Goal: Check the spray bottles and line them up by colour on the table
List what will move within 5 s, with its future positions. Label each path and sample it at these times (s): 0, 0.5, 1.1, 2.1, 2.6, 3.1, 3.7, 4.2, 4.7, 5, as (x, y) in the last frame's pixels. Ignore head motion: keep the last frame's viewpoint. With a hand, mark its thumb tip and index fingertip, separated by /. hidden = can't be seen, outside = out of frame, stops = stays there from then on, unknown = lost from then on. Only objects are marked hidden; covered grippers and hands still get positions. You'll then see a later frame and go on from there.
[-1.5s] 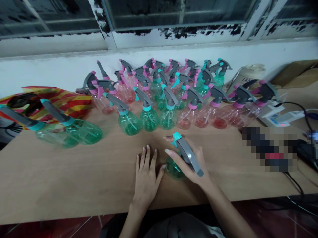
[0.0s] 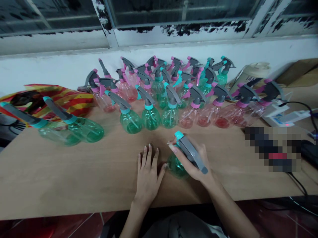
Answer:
green spray bottle with grey trigger: (182, 160) (182, 160) (184, 160) (106, 139) (106, 128) (105, 122) stops
green spray bottle with grey trigger: (129, 116) (129, 116) (129, 116) (129, 116) (129, 116) (129, 120) (138, 147) (184, 164) (189, 166) (195, 164)
left hand: (163, 164)/(158, 150) (162, 164)/(159, 150) (162, 166)/(159, 151) (113, 152)/(97, 137) (111, 139)/(99, 127) (110, 134)/(95, 119) (135, 170)/(119, 148) (179, 183)/(172, 156) (183, 184)/(179, 155) (174, 177)/(171, 152)
right hand: (172, 149)/(171, 146) (170, 157)/(169, 139) (183, 176)/(185, 148) (121, 150)/(131, 135) (125, 128)/(135, 116) (124, 123)/(132, 113) (133, 156)/(146, 145) (184, 174)/(188, 148) (188, 163)/(186, 147) (194, 163)/(186, 146)

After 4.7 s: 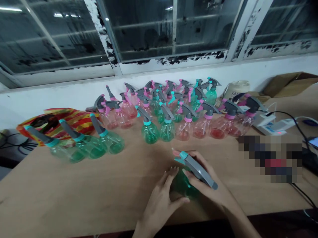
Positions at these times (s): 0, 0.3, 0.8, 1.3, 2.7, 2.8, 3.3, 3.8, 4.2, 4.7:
green spray bottle with grey trigger: (188, 178) (192, 175) (188, 170) (189, 170) (187, 169) (187, 169) (185, 168) (183, 170) stops
left hand: (185, 199)/(179, 168) (175, 192)/(171, 165) (162, 180)/(158, 164) stops
right hand: (186, 175)/(182, 159) (191, 174)/(182, 158) (181, 164)/(177, 157) (181, 159)/(180, 160) (180, 162)/(176, 150) (180, 160)/(176, 150) (179, 154)/(177, 154) (176, 160)/(172, 149) (176, 160)/(172, 149) (180, 162)/(174, 157)

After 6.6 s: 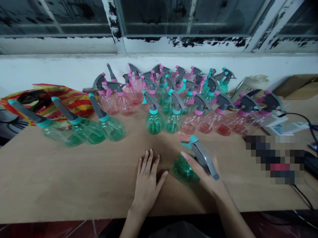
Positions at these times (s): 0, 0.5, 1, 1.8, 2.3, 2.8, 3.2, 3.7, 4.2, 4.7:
green spray bottle with grey trigger: (191, 164) (190, 164) (191, 165) (191, 165) (191, 165) (191, 166) (192, 166) (192, 166) (184, 163) (137, 134)
left hand: (164, 171)/(160, 156) (164, 171)/(160, 156) (164, 171)/(160, 156) (165, 171)/(160, 156) (164, 171)/(160, 156) (164, 171)/(160, 156) (165, 171)/(160, 156) (165, 171)/(160, 157) (163, 186)/(160, 167) (151, 190)/(147, 171)
right hand: (183, 156)/(181, 144) (182, 154)/(180, 149) (182, 156)/(180, 148) (183, 158)/(180, 147) (184, 157)/(180, 148) (185, 156)/(182, 152) (185, 159)/(182, 150) (185, 173)/(192, 138) (186, 170)/(190, 163) (130, 135)/(137, 127)

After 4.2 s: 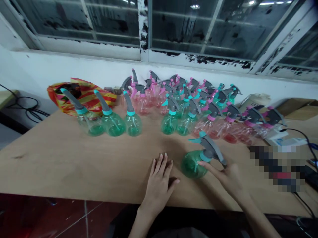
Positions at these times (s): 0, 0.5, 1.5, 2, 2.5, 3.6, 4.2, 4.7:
green spray bottle with grey trigger: (198, 159) (155, 129) (151, 119) stops
green spray bottle with grey trigger: (170, 118) (170, 118) (170, 118) (170, 118) (188, 160) (213, 162) (212, 162) (212, 159)
left hand: (176, 179)/(173, 162) (164, 181)/(162, 164) (162, 176)/(162, 159) (162, 173)/(163, 158) (182, 176)/(172, 152) (186, 176)/(183, 156) (184, 175)/(183, 157) (184, 173)/(183, 158)
right hand: (201, 163)/(204, 158) (152, 128)/(157, 122) (173, 124)/(175, 121) (165, 120)/(174, 114) (182, 171)/(194, 158) (205, 153)/(201, 145) (204, 153)/(202, 138) (205, 151)/(204, 136)

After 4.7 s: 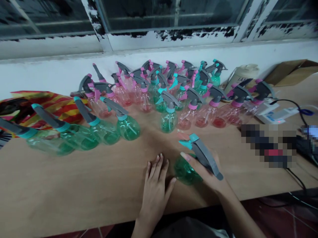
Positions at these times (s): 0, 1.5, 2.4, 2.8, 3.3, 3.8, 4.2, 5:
green spray bottle with grey trigger: (192, 164) (189, 161) (187, 158) (186, 159) stops
right hand: (184, 156)/(181, 137) (182, 149)/(178, 148) (181, 149)/(180, 139) (180, 148)/(179, 135) (179, 149)/(176, 149) (179, 153)/(186, 128) (177, 151)/(178, 133) (178, 152)/(174, 139)

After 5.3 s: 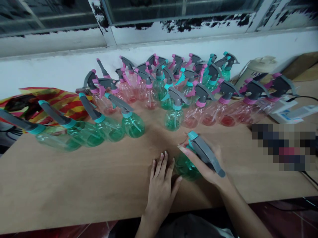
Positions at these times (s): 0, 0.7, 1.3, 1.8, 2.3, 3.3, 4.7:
green spray bottle with grey trigger: (193, 161) (194, 159) (193, 159) (190, 160) (189, 159) (165, 137) (151, 119)
left hand: (176, 176)/(174, 159) (176, 175)/(174, 159) (177, 176)/(174, 159) (178, 176)/(172, 157) (178, 176)/(173, 159) (156, 178)/(150, 161) (152, 171)/(148, 156)
right hand: (183, 150)/(182, 147) (185, 151)/(182, 134) (183, 152)/(181, 132) (181, 150)/(179, 147) (180, 166)/(180, 134) (166, 145)/(173, 133) (173, 117)/(183, 108)

